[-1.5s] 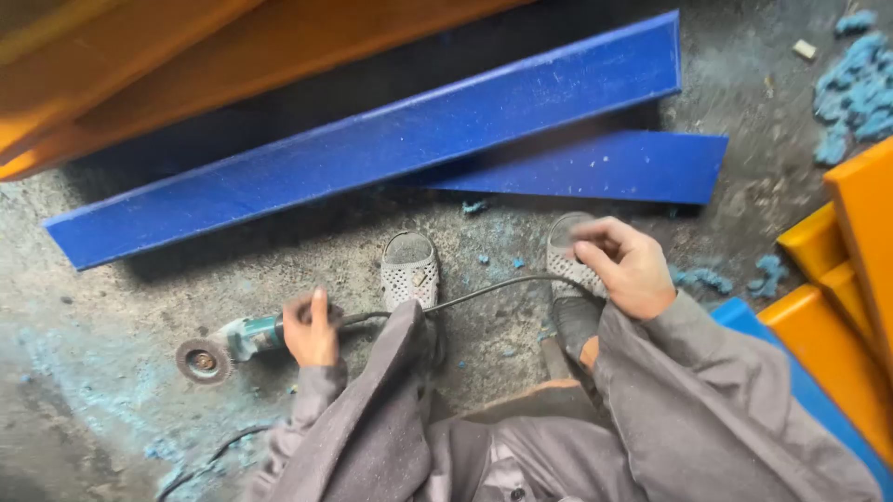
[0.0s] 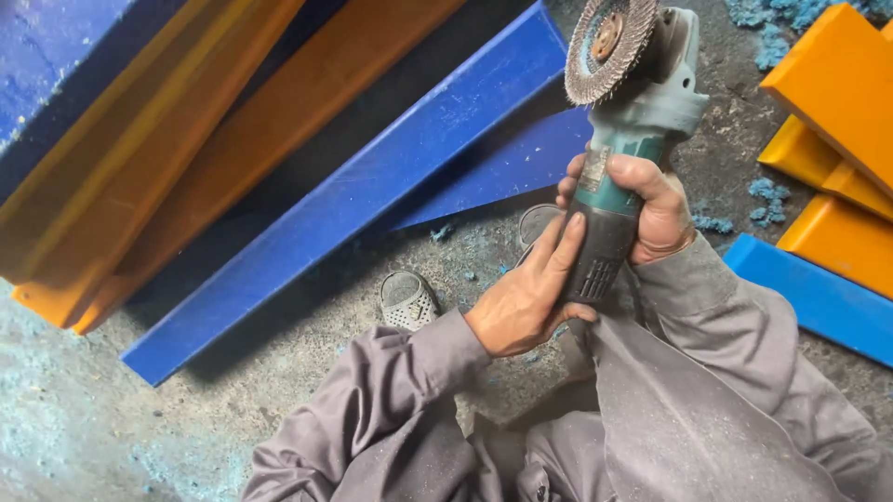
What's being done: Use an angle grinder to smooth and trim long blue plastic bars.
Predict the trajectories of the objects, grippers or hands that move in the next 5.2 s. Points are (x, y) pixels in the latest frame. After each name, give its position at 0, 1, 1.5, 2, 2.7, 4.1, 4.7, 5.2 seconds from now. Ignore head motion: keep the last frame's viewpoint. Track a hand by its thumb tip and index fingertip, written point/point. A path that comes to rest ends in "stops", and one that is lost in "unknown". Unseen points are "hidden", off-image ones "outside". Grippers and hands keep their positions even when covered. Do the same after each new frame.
teal angle grinder: (628, 146) (720, 132) (646, 151) (608, 163) (627, 180) (626, 177) (654, 157) (644, 157)
long blue plastic bar: (356, 188) (366, 166) (382, 191) (399, 225) (399, 226) (405, 216) (320, 214) (339, 223)
left hand: (595, 325)/(576, 214) (486, 138)/(453, 49) (379, 234)/(397, 152) (382, 272)/(420, 197) (371, 266)/(410, 206) (371, 261)/(415, 199) (399, 196)/(378, 123) (314, 294)/(258, 239)
right hand: (619, 163)/(589, 152) (683, 152)/(725, 99) (627, 194)/(640, 112) (596, 210)/(607, 131) (613, 224)/(617, 147) (609, 211)/(627, 152) (637, 179)/(630, 153) (626, 178)/(622, 151)

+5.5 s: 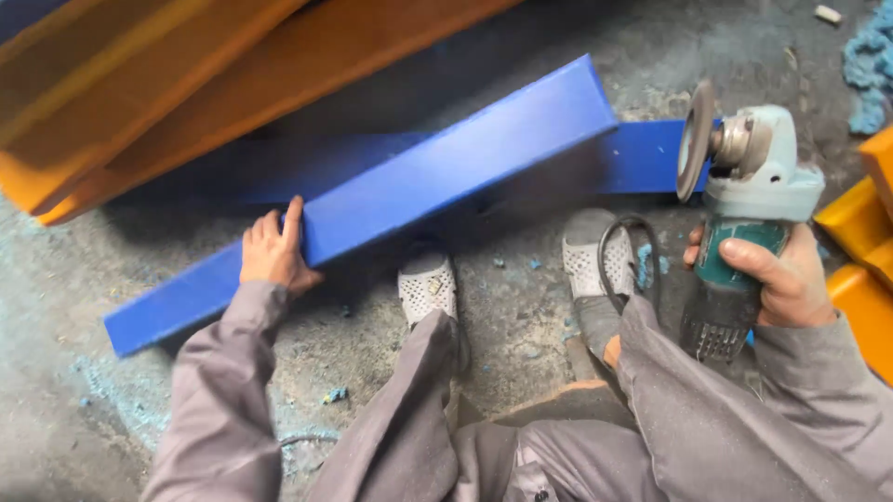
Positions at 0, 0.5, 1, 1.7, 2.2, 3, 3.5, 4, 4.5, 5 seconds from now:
teal angle grinder: (746, 223) (725, 222) (640, 186) (533, 170) (544, 158) (591, 140) (590, 133) (665, 69) (721, 35) (785, 100)
long blue plastic bar: (370, 206) (423, 234) (409, 216) (397, 224) (394, 228) (376, 254) (376, 242) (382, 240) (377, 240) (388, 238)
left hand: (313, 263)/(289, 183) (378, 295)/(380, 248) (371, 270)/(362, 243) (373, 267)/(362, 245) (365, 266)/(359, 246) (368, 271)/(360, 264) (366, 273)/(353, 256) (367, 266)/(353, 249) (367, 265)/(353, 248) (358, 297)/(340, 268)
right hand: (730, 244)/(724, 202) (706, 256)/(695, 196) (618, 244)/(674, 176) (542, 219)/(567, 148) (544, 214)/(570, 146) (583, 198)/(620, 141) (587, 188)/(619, 120) (636, 125)/(710, 52) (681, 91)/(767, 19) (731, 139)/(817, 70)

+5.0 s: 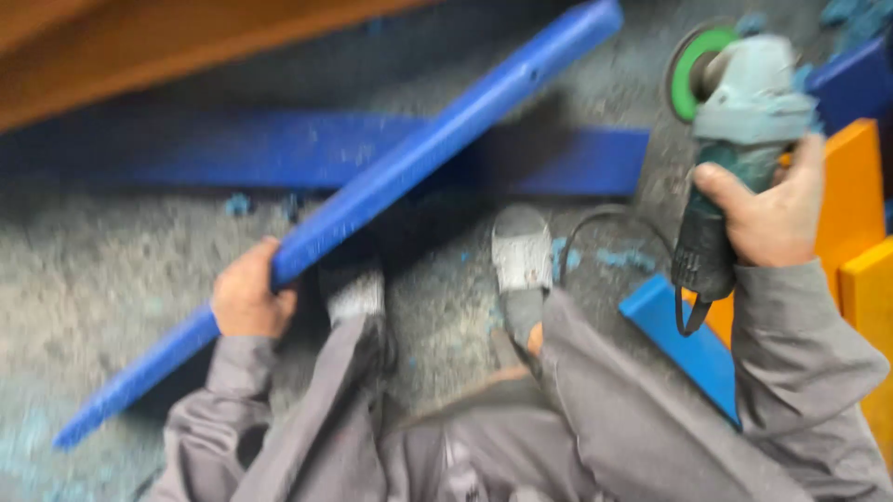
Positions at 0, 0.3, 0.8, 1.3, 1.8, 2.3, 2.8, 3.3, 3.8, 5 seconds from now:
teal angle grinder: (739, 146) (766, 170) (707, 139) (493, 194) (821, 102) (507, 166) (812, 73) (609, 152) (524, 187) (332, 295)
long blue plastic bar: (342, 216) (365, 194) (443, 147) (490, 115) (498, 120) (491, 106) (486, 124) (485, 126) (412, 188) (402, 190)
left hand: (297, 279)/(283, 243) (266, 279)/(259, 252) (338, 227)/(353, 197) (345, 232)/(354, 191) (353, 237)/(356, 198) (353, 235)/(357, 193) (349, 244)/(351, 205) (308, 287)/(282, 259) (312, 288)/(286, 269) (313, 286)/(285, 267)
right hand: (696, 171)/(762, 128) (721, 200)/(798, 136) (667, 176)/(732, 137) (499, 245)/(529, 177) (792, 55)/(862, 48) (522, 219)/(559, 149) (787, 53)/(853, 33) (593, 204)/(649, 146) (520, 231)/(556, 185) (361, 330)/(339, 271)

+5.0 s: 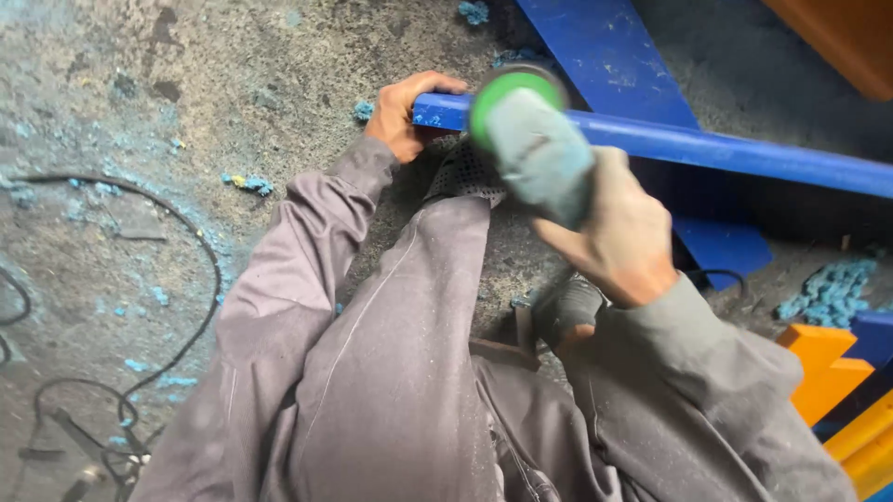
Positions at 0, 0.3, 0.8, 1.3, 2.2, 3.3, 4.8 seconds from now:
teal angle grinder: (547, 170) (519, 164) (550, 177) (559, 200) (529, 174) (703, 209) (749, 352)
long blue plastic bar: (663, 144) (649, 151) (645, 164) (635, 155) (669, 159) (702, 151) (614, 77)
left hand: (454, 131)/(462, 90) (450, 133)/(457, 96) (459, 133)/(469, 104) (464, 127)/(472, 103) (441, 131)/(466, 98) (465, 104)/(476, 66) (585, 99)/(611, 52)
right hand: (536, 222)/(587, 159) (511, 225)/(557, 151) (536, 231)/(585, 163) (549, 256)/(595, 196) (525, 234)/(572, 163) (666, 245)/(732, 228) (750, 352)/(753, 344)

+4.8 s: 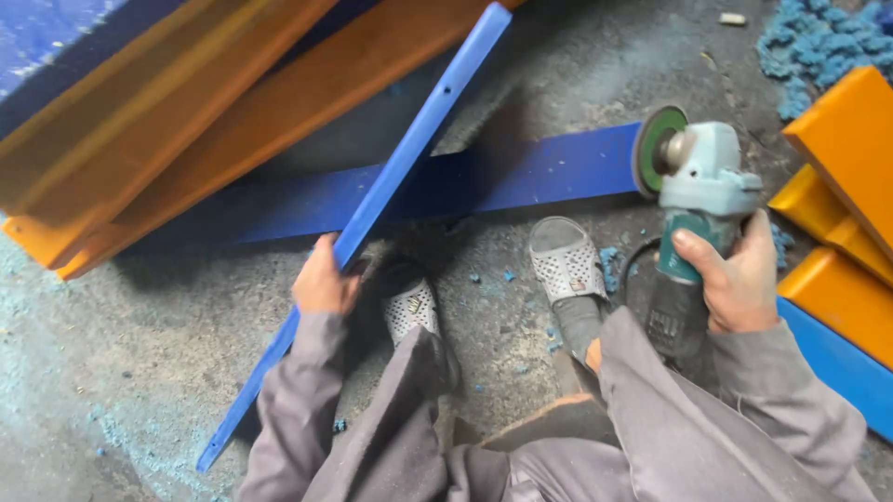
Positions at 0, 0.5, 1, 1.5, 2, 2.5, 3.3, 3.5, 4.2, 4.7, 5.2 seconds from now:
teal angle grinder: (698, 216) (716, 204) (716, 211) (686, 204) (672, 210) (608, 236) (556, 244) (554, 246) (546, 239) (523, 263) (615, 228)
long blue plastic bar: (356, 234) outside (294, 364) (335, 359) (360, 316) (374, 316) (361, 340) (356, 339) (363, 349) (360, 351) (371, 305)
left hand: (360, 262)/(332, 241) (122, 299)/(11, 277) unknown
right hand: (678, 229)/(710, 190) (695, 219)/(725, 185) (697, 230)/(727, 184) (675, 229)/(686, 203) (652, 228)/(681, 188) (598, 265)/(619, 197) (546, 272)/(560, 221) (548, 283)/(551, 220) (541, 272)/(546, 217) (526, 297)/(514, 231) (610, 259)/(607, 201)

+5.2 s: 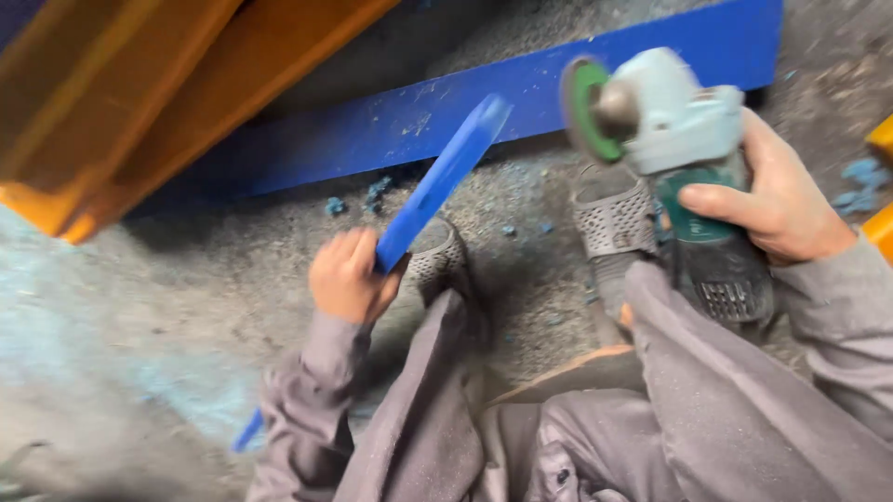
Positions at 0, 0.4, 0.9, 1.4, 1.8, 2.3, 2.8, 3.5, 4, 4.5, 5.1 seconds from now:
teal angle grinder: (691, 167) (747, 154) (543, 159) (607, 95) (678, 49) (566, 117) (537, 143) outside (793, 127) (696, 105) (516, 196)
long blue plastic bar: (391, 248) (404, 194) (406, 192) (395, 216) (392, 214) (394, 210) (393, 216) (386, 222) (423, 195) (495, 131) (487, 126)
left hand: (410, 254)/(386, 238) (443, 183)/(425, 144) (390, 235)/(373, 215) (394, 233)/(382, 220) (395, 234)/(381, 224) (386, 233)/(376, 220) (388, 233)/(377, 223) (390, 239)/(379, 228) (335, 319)/(318, 289) (406, 230)/(397, 211) (406, 236)/(401, 222)
right hand: (682, 206)/(681, 134) (727, 190)/(733, 133) (548, 217)/(580, 139) (605, 157)/(651, 81) (652, 123)/(728, 42) (585, 176)/(613, 104) (552, 198)/(577, 127) (772, 40)/outside (738, 172)/(827, 106) (662, 167)/(736, 101) (535, 238)/(552, 164)

